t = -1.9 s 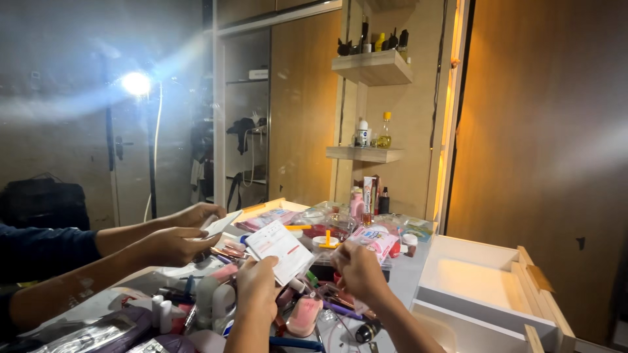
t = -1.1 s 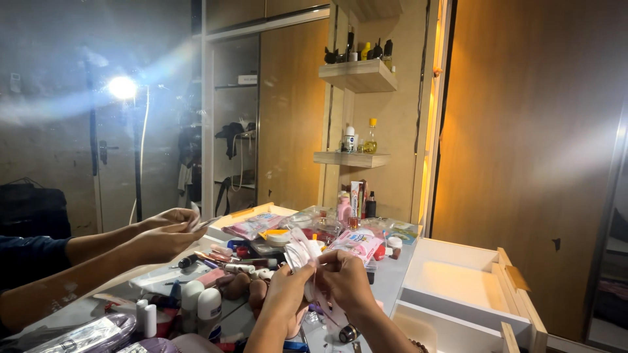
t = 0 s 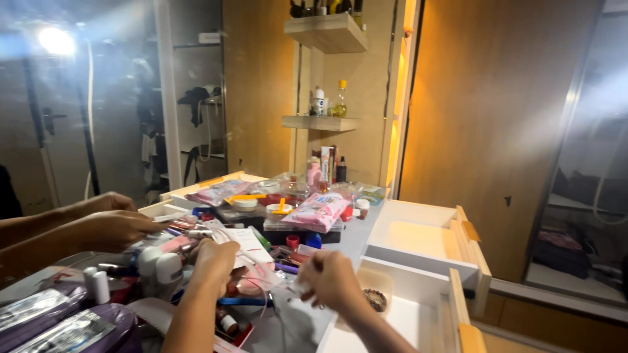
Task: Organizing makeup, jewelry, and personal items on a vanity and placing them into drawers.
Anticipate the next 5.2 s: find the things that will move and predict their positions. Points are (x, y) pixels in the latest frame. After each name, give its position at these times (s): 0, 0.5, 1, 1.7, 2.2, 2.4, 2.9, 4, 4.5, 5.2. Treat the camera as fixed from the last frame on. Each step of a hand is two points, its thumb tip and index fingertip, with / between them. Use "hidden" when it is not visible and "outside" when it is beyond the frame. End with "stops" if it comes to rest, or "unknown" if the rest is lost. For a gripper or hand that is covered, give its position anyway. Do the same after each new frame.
bunch of white paper tags and wrappers: (245, 250) (262, 270) (250, 269) (227, 264) (204, 230) (202, 228) (211, 194) (343, 212) (554, 263) outside
clear plastic tag with pink cord: (257, 273) (269, 294) (260, 290) (246, 284) (247, 256) (255, 255) (274, 239) (341, 263) (558, 332) outside
left hand: (237, 244)/(218, 244) (252, 274)/(240, 274) (246, 276)/(238, 274) (231, 255)/(234, 252) (195, 225)/(199, 220) (199, 215)/(212, 216) (227, 208)/(229, 204) (332, 223)/(298, 198) (530, 264)/(505, 241) outside
right hand: (302, 269)/(303, 279) (288, 254)/(291, 251) (255, 298)/(257, 291) (302, 275)/(294, 257) (303, 282)/(292, 266) (296, 283)/(292, 263) (300, 257)/(301, 260) (348, 238)/(351, 225) (575, 298)/(568, 282) outside

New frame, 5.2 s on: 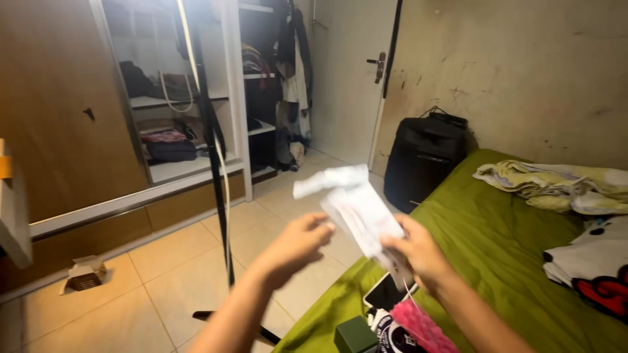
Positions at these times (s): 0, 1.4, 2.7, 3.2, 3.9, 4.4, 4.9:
left hand: (331, 229)/(328, 219) outside/(34, 207) unknown
right hand: (383, 238)/(380, 222) outside unknown

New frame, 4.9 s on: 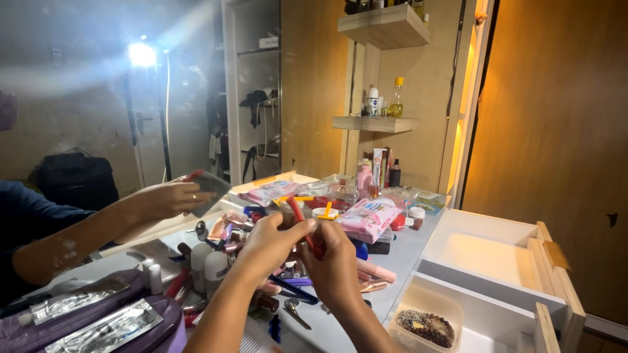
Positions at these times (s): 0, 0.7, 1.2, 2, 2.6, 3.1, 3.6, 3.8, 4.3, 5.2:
grey pouch with red zipper: (299, 224) (314, 233) (316, 221) (426, 220) outside hidden hidden hidden hidden hidden
pale pink plastic comb: (249, 343) (249, 343) (249, 343) (249, 343) (249, 343) (249, 343) (249, 343) (249, 343) (249, 343) (310, 268)
left hand: (311, 223)/(300, 234) (292, 229)/(285, 233) (308, 222)/(299, 227) (385, 214)/(401, 230) outside unknown
right hand: (300, 248)/(314, 242) (333, 231)/(332, 236) (324, 222)/(324, 227) (437, 220)/(437, 213) outside unknown

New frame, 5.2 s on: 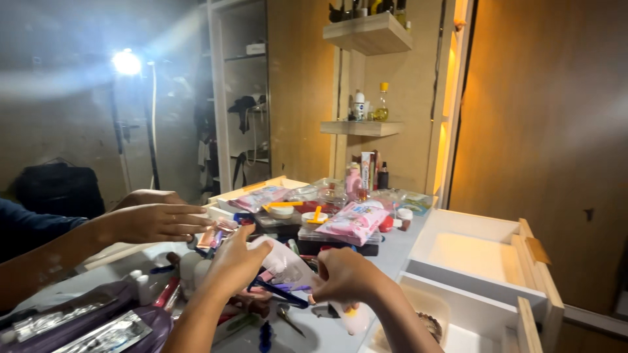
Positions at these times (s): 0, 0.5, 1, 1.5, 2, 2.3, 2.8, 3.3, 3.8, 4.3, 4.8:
pale pink plastic comb: (306, 276) (390, 263) (432, 294) (470, 323) (463, 347) outside outside outside (475, 347) outside hidden
plastic tub of beaded jewelry: (422, 322) (422, 322) (422, 322) (421, 313) (419, 328) (429, 335) (423, 343) (412, 333) (403, 330) (394, 331) (394, 331)
left hand: (268, 242)/(250, 228) (341, 271)/(327, 252) outside/(424, 340) outside/(430, 338) outside/(412, 344) outside/(397, 331) outside/(408, 331) outside/(382, 329) outside/(383, 330) outside outside/(421, 348)
right hand: (317, 300)/(329, 282) (403, 284)/(409, 280) (450, 352)/outside outside outside outside/(434, 351) (422, 348)/(416, 325) (425, 348)/(417, 326) outside outside outside

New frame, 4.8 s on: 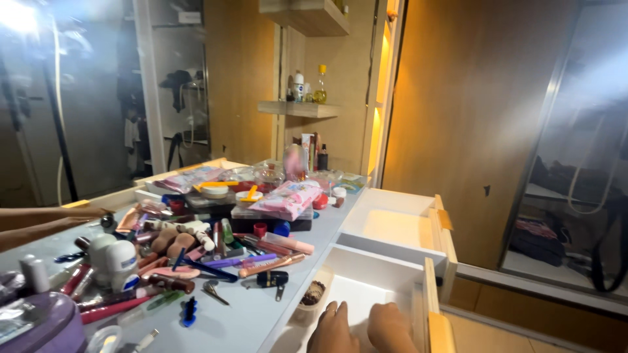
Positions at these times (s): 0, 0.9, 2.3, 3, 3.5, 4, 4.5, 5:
small green bottle with frosted cap: (163, 300) (163, 300) (186, 286) (190, 270) (184, 267) (185, 266) (188, 268) (178, 265)
brown lip gloss tube: (173, 282) (173, 282) hidden (203, 259) (208, 254) (203, 247) (203, 257) (195, 263)
left hand: (349, 336)/(341, 303) (163, 219)/(167, 216) (162, 298)/(153, 279) (189, 273)/(182, 256) (187, 268)/(184, 257) (187, 271)/(190, 249) (195, 265)/(193, 255) (192, 260)/(186, 244)
right hand: (380, 324)/(379, 317) (304, 245)/(305, 239) (211, 264)/(213, 259) (197, 281)/(201, 268) (205, 260)/(209, 250) (201, 269)/(199, 253) (190, 274)/(195, 259) (187, 269)/(189, 260)

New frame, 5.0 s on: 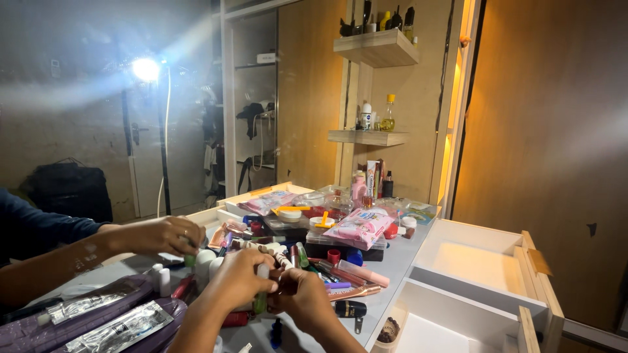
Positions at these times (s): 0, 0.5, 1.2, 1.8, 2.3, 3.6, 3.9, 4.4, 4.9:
plastic tub of beaded jewelry: (390, 329) (390, 329) (390, 329) (390, 329) (390, 329) (406, 326) (404, 320) (402, 320) (405, 325)
left hand: (276, 289)/(270, 272) (275, 291)/(273, 271) (372, 269)/(370, 258) (425, 321)/(418, 305) (424, 342)/(414, 324) outside/(399, 324) (386, 345)/(400, 319) (400, 351)/(405, 331) (419, 277)/(421, 271)
right hand: (271, 297)/(271, 287) (275, 296)/(274, 282) (357, 260)/(358, 257) (444, 318)/(436, 308) (458, 334)/(454, 328) (461, 350)/(442, 328) (459, 352)/(439, 331) outside/(447, 332) (457, 319)/(444, 306)

